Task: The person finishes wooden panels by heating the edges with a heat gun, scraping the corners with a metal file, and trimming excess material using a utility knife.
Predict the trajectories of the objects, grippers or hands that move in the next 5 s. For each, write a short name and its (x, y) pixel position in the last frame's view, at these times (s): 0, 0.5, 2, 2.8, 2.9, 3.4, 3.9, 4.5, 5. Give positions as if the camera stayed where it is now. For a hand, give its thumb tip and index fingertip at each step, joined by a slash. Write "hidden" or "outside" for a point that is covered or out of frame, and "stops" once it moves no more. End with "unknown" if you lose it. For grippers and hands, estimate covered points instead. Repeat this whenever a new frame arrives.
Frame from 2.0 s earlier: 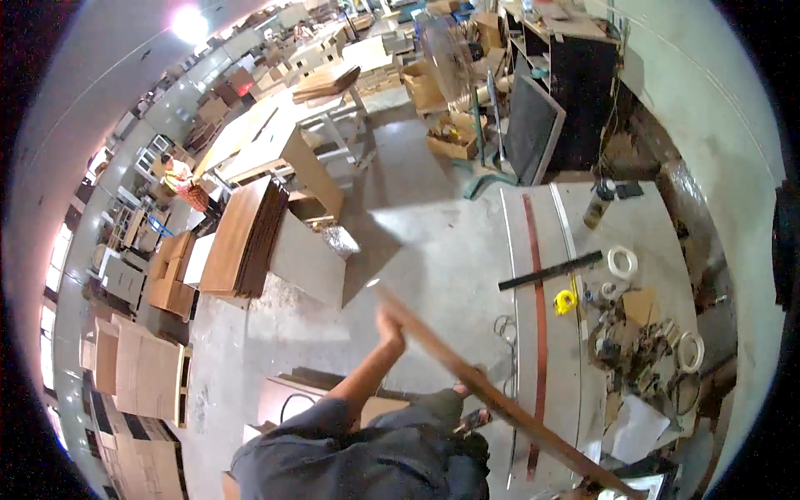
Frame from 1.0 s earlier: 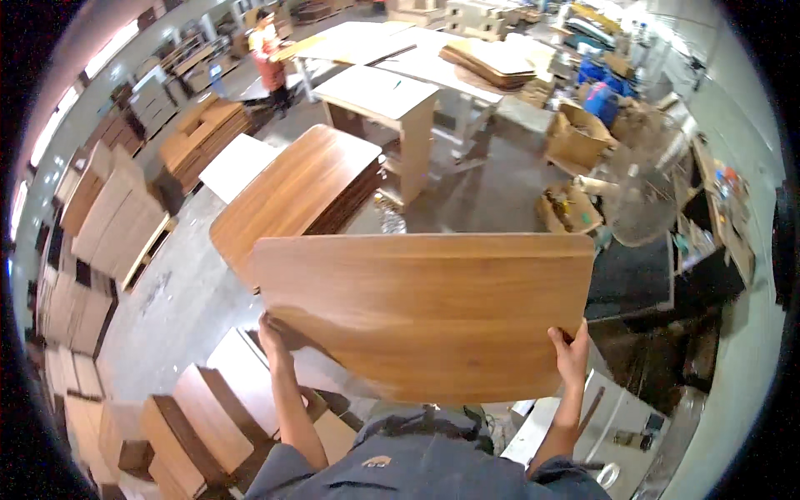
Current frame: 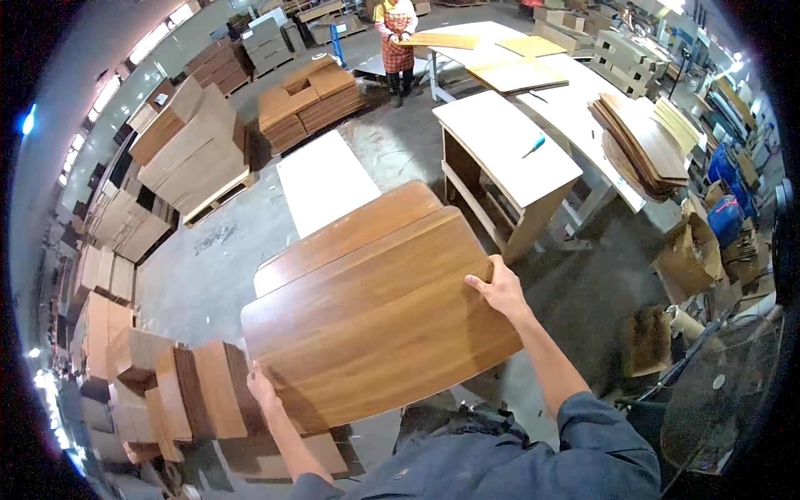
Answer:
rounded wood-grain panel: (379, 319) (367, 267) (398, 223) (470, 167) (477, 168) (503, 158) (505, 164) (507, 172) (508, 172)
blue utility knife: (535, 145) (535, 145) (535, 145) (530, 149) (532, 140) (629, 174) (637, 204) (619, 176) (611, 171)
left hand: (254, 360)/(258, 366) (260, 306)/(259, 311) (411, 279)/(401, 284) (471, 182)/(458, 185) (474, 183)/(461, 184) (494, 174)/(487, 173) (487, 174)/(485, 181) (493, 204)/(488, 218) (503, 213)/(499, 226)
right hand: (469, 277)/(489, 261) (435, 216)/(455, 206) (449, 223)/(441, 225) (542, 149)/(533, 142) (545, 145)/(540, 140) (627, 179)/(625, 182) (637, 204)/(635, 209) (622, 181)/(621, 185) (614, 177)/(614, 181)

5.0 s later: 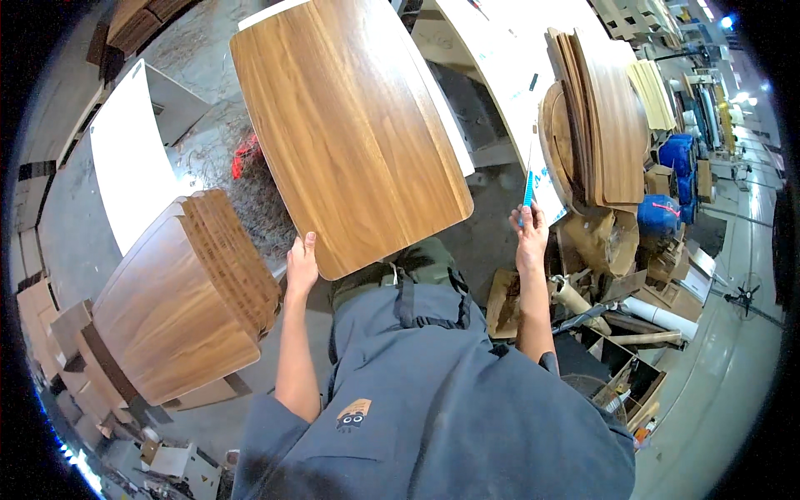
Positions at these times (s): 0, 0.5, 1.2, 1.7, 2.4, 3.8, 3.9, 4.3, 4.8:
rounded wood-grain panel: (350, 131) (350, 125) (348, 127) (354, 131) (390, 170) stops
blue utility knife: (529, 190) (509, 177) (509, 180) (524, 174) (409, 247) (356, 294) (362, 292) (372, 287) (373, 290)
left hand: (310, 231)/(312, 234) (308, 229)/(311, 238) (338, 259)/(343, 268) (337, 261)/(345, 265) (404, 237)/(387, 233) (376, 300)/(355, 288) (382, 299)/(359, 288) (388, 292)/(363, 284) (392, 289)/(367, 283)
right hand: (527, 206)/(526, 199) (509, 190)/(502, 187) (502, 182)/(492, 185) (516, 182)/(505, 185) (416, 269)/(404, 246) (359, 146)/(359, 112) (359, 145)/(359, 112) (355, 142)/(356, 112) (353, 144)/(353, 114)

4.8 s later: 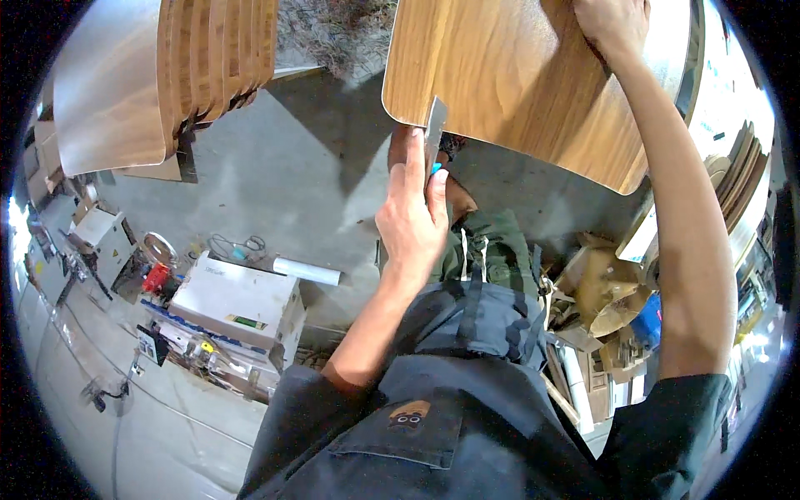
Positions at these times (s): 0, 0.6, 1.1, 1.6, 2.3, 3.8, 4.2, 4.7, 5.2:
blue utility knife: (432, 152) (430, 155) (333, 144) (384, 150) (364, 136) (388, 150) (382, 145) (375, 142) (363, 114)
left hand: (443, 172)/(412, 136) (437, 172)/(412, 135) (348, 153)/(326, 129) (394, 160)/(367, 131) (333, 115)/(378, 120) (401, 167)/(386, 127) (396, 158)/(383, 121) (390, 156)/(380, 117) (380, 128)/(375, 89)

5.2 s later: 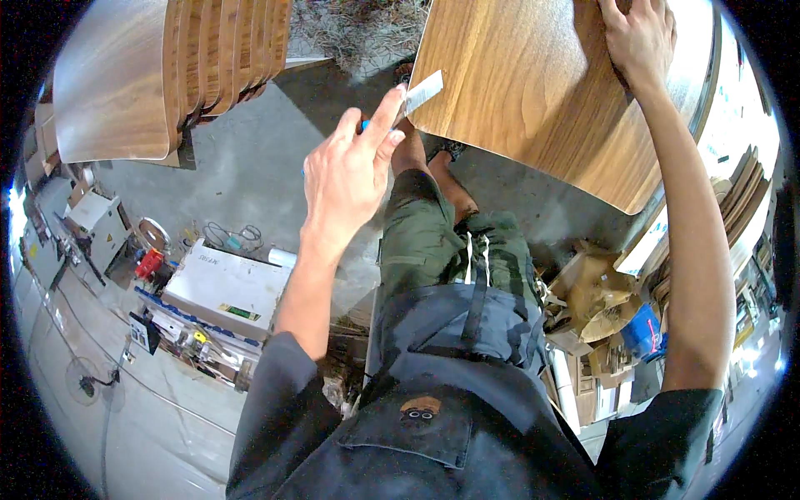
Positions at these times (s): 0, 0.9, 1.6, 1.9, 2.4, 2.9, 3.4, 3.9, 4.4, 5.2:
blue utility knife: (381, 116) (383, 65) outside outside hidden hidden hidden hidden hidden hidden
left hand: (399, 133)/(396, 91) (405, 79)/(407, 40) outside outside unknown
right hand: outside outside outside outside stops

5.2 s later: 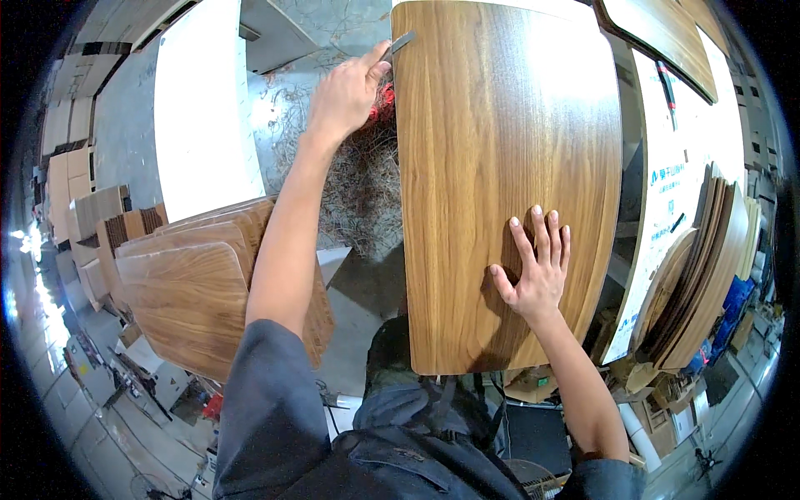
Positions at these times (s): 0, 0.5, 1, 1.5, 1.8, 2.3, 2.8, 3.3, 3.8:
rounded wood-grain panel: (510, 177) (510, 177) (510, 177) (487, 173) (492, 178) (493, 194) (499, 203) (496, 220) (502, 213)
blue utility knife: (376, 60) (349, 1) (370, 278) (392, 334) (406, 350) (479, 381) (340, 212) (338, 292) (385, 351)
left hand: (385, 63)/(382, 44) (374, 12)/outside (382, 270)/(380, 285) (406, 330)/(404, 332) (421, 346)/(416, 349) (487, 376)/(478, 371) (340, 178)/(344, 178) (348, 261)/(336, 251) (393, 343)/(377, 334)

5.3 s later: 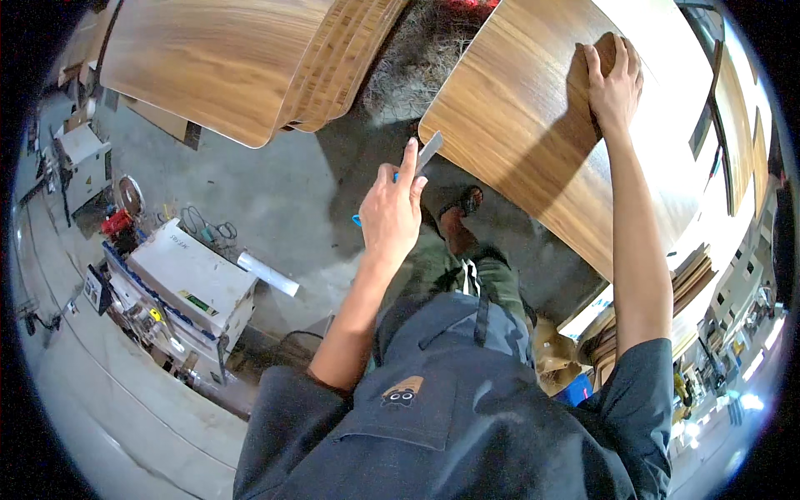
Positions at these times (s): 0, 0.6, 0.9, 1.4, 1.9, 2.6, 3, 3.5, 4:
rounded wood-grain panel: (569, 125) (569, 125) (569, 125) (569, 125) (569, 125) (569, 125) (569, 125) (579, 146) (558, 132)
blue utility knife: (399, 176) (392, 148) (389, 148) (402, 110) (403, 101) outside outside (412, 87) (375, 146)
left hand: (422, 178)/(413, 141) (412, 156)/(411, 122) (407, 156)/(411, 123) (414, 123)/(428, 93) (414, 113)/(429, 87) outside outside (447, 92)/(419, 88) (401, 149)/(382, 153)
right hand: (589, 50)/(620, 38) (584, 51)/(617, 34) (588, 51)/(622, 39) (587, 52)/(622, 40) (578, 105)/(611, 90) (568, 109)/(605, 90) (568, 107)/(601, 86) (575, 221)/(607, 221) (576, 225)/(605, 217)

